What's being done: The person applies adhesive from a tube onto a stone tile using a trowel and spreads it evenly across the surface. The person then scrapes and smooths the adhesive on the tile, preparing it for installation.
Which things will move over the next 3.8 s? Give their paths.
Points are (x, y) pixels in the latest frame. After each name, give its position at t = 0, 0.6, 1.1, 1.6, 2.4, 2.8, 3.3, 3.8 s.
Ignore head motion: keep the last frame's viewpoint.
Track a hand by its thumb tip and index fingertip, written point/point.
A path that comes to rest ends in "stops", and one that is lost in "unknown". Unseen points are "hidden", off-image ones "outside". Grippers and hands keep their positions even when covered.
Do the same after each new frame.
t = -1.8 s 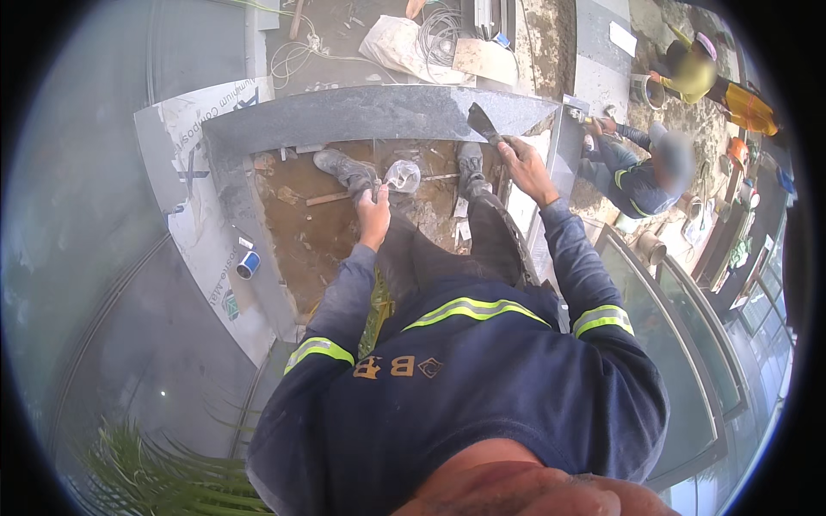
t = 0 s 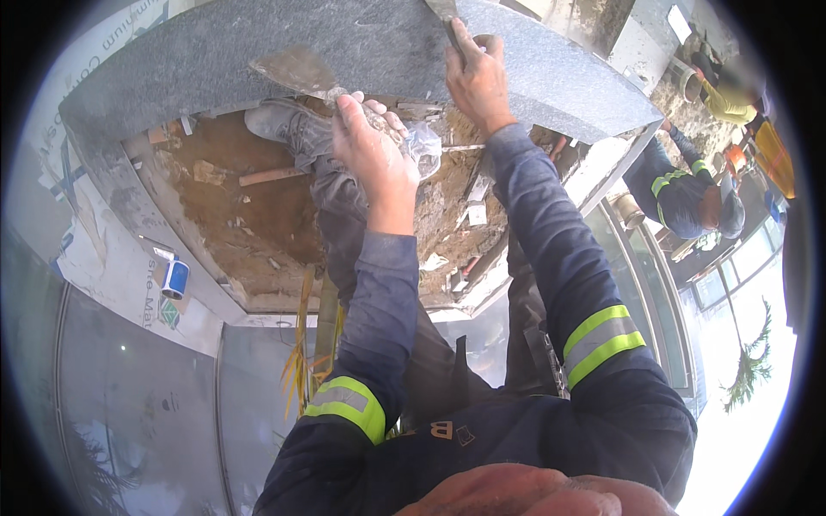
narrow metal putty knife: (449, 21) (454, 15) (452, 16) (454, 20) (469, 36) (454, 25) (522, 14) outside
right hand: (449, 51)/(454, 23) (455, 44)/(457, 18) (452, 44)/(452, 15) (451, 49)/(455, 21) (470, 68)/(472, 39) (452, 60)/(456, 31) (555, 17)/(538, 26) outside

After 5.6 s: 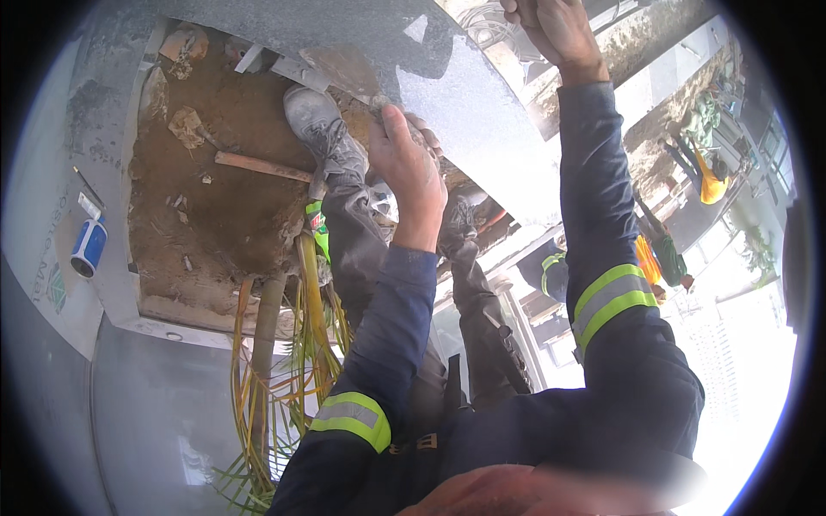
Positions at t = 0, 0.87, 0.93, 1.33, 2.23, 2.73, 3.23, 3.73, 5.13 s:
wide-blade metal scraper: (365, 90) (458, 128) (457, 128) (456, 124) (456, 124) (461, 125) (415, 114) (362, 118) (406, 122)
narrow metal putty knife: hidden (521, 139) (520, 139) (517, 136) (509, 138) (508, 122) (481, 102) outside (485, 97)
left hand: (382, 109)/(404, 109) (460, 142)/(461, 146) (459, 141)/(460, 147) (458, 138)/(459, 144) (459, 138)/(460, 144) (464, 138)/(464, 145) (428, 130)/(432, 132) (381, 133)/(387, 125) (418, 135)/(420, 133)
right hand: outside (514, 159)/(526, 144) (511, 158)/(523, 143) (504, 154)/(518, 140) (492, 155)/(510, 140) (487, 143)/(507, 127) (482, 121)/(482, 104) outside (491, 105)/(479, 95)

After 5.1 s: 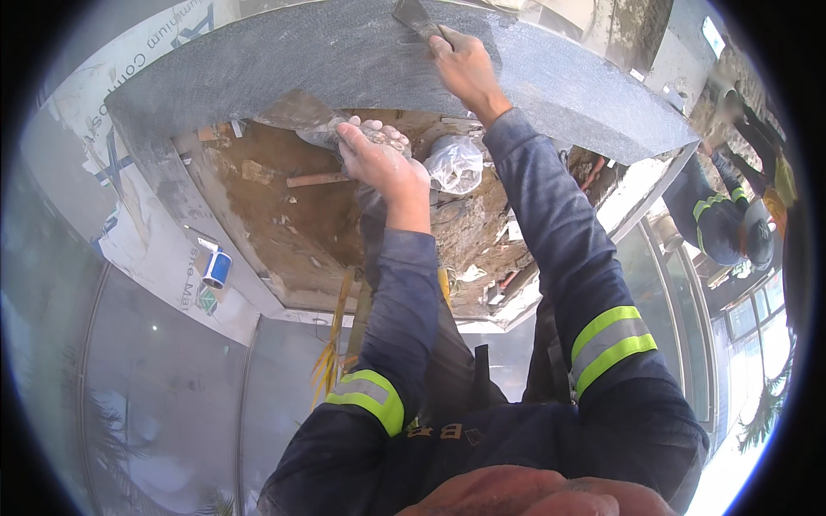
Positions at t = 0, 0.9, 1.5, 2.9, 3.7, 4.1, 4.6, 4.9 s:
wide-blade metal scraper: (323, 123) (332, 116) (311, 123) (304, 121) (275, 130) (254, 151) (258, 86) (394, 44)
narrow metal putty knife: (429, 31) (534, 62) (543, 26) outside outside (201, 25) (253, 13) (443, 6)
left hand: (337, 127)/(357, 117) (348, 122)/(369, 118) (328, 129)/(349, 121) (320, 128)/(342, 117) (289, 139)/(310, 123) (264, 156)/(278, 139) (272, 114)/(300, 108) (391, 90)/(426, 101)
right hand: (434, 36)/(429, 32) (540, 77)/(545, 64) (569, 54)/(563, 30) outside outside (211, 26)/(201, 12) (265, 3)/(267, 32) (476, 9)/(449, 42)

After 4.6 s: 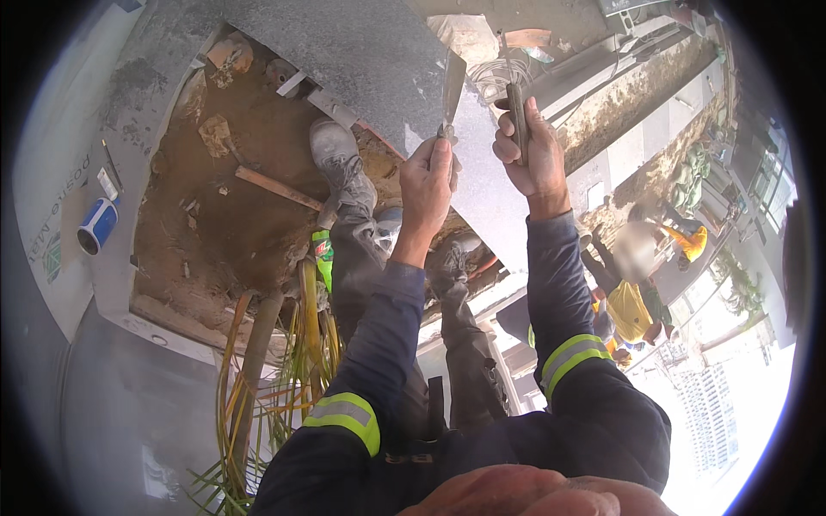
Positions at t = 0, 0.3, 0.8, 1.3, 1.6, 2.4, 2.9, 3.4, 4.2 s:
wide-blade metal scraper: (449, 112) (524, 173) (543, 218) (540, 241) (528, 221) (511, 215) (453, 160) (457, 160) (463, 161)
narrow metal putty knife: (512, 88) (547, 171) (580, 234) (566, 246) (527, 261) (543, 234) (524, 210) (520, 193) (517, 197)
left hand: (444, 142)/(460, 157) (509, 194)/(509, 208) (530, 237)/(520, 229) (530, 252)/(519, 245) (517, 238)/(506, 227) (498, 238)/(500, 221) (461, 184)/(434, 169) (461, 186)/(436, 170) (467, 188)/(440, 172)
right hand: (531, 101)/(498, 101) (558, 185)/(532, 186) (568, 254)/(570, 239) (548, 263)/(557, 249) (525, 282)/(533, 263) (545, 252)/(537, 238) (522, 223)/(525, 211) (511, 210)/(521, 198) (504, 214)/(515, 202)

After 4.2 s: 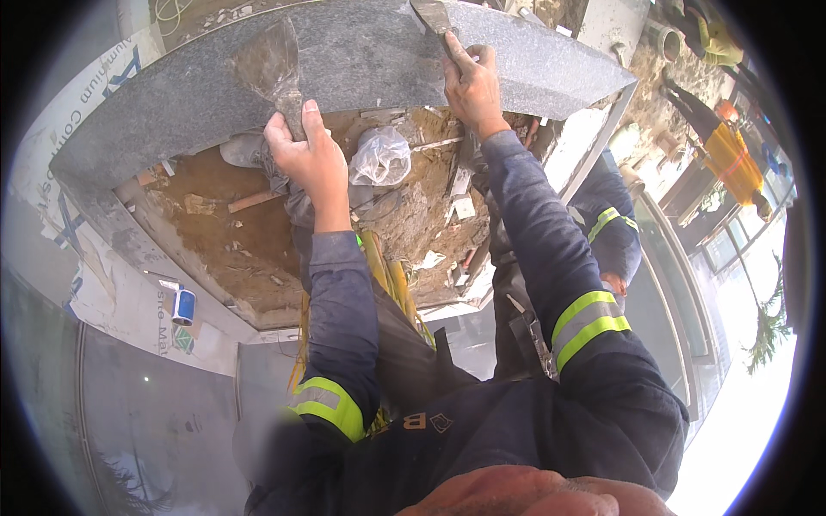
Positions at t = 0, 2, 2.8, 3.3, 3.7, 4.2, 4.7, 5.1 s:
wide-blade metal scraper: (283, 86) (280, 92) (276, 85) (263, 94) (259, 101) (247, 105) (275, 91) (283, 91)
narrow metal putty knife: (443, 31) (510, 30) outside outside outside outside (473, 27) (468, 30)
left hand: (309, 105)/(284, 114) (305, 108)/(282, 115) (305, 102)/(285, 110) (290, 107)/(270, 116) (288, 111)/(269, 119) (280, 113)/(268, 123) (305, 107)/(288, 112) (314, 107)/(293, 113)
right hand: (446, 62)/(446, 38) (534, 44)/(521, 45) outside outside/(461, 6) outside (430, 2)/(412, 10) (476, 57)/(480, 35) (469, 57)/(472, 31)

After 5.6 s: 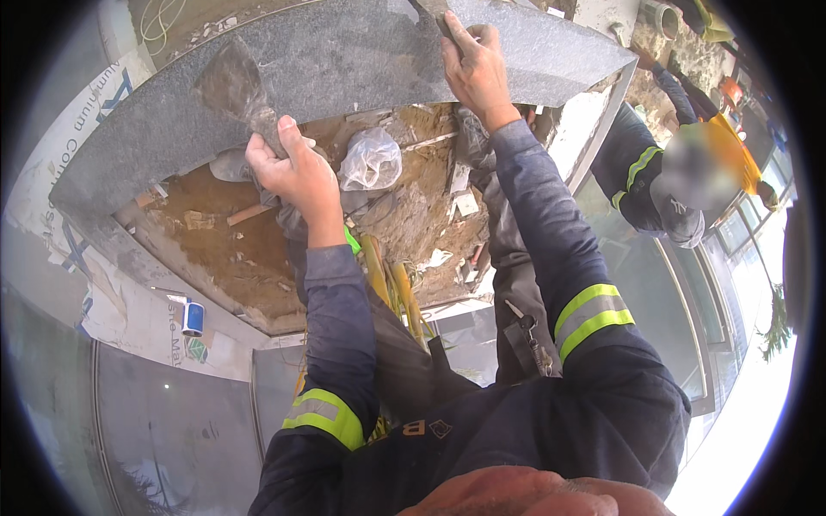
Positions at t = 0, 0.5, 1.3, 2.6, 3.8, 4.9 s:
narrow metal putty knife: (443, 18) (425, 26) (486, 5) (455, 29) (446, 43) (444, 50)
right hand: (441, 48)/(442, 20) (424, 59)/(426, 30) (507, 13)/(497, 8) (459, 58)/(463, 31) (448, 69)/(448, 42) (452, 56)/(448, 72)

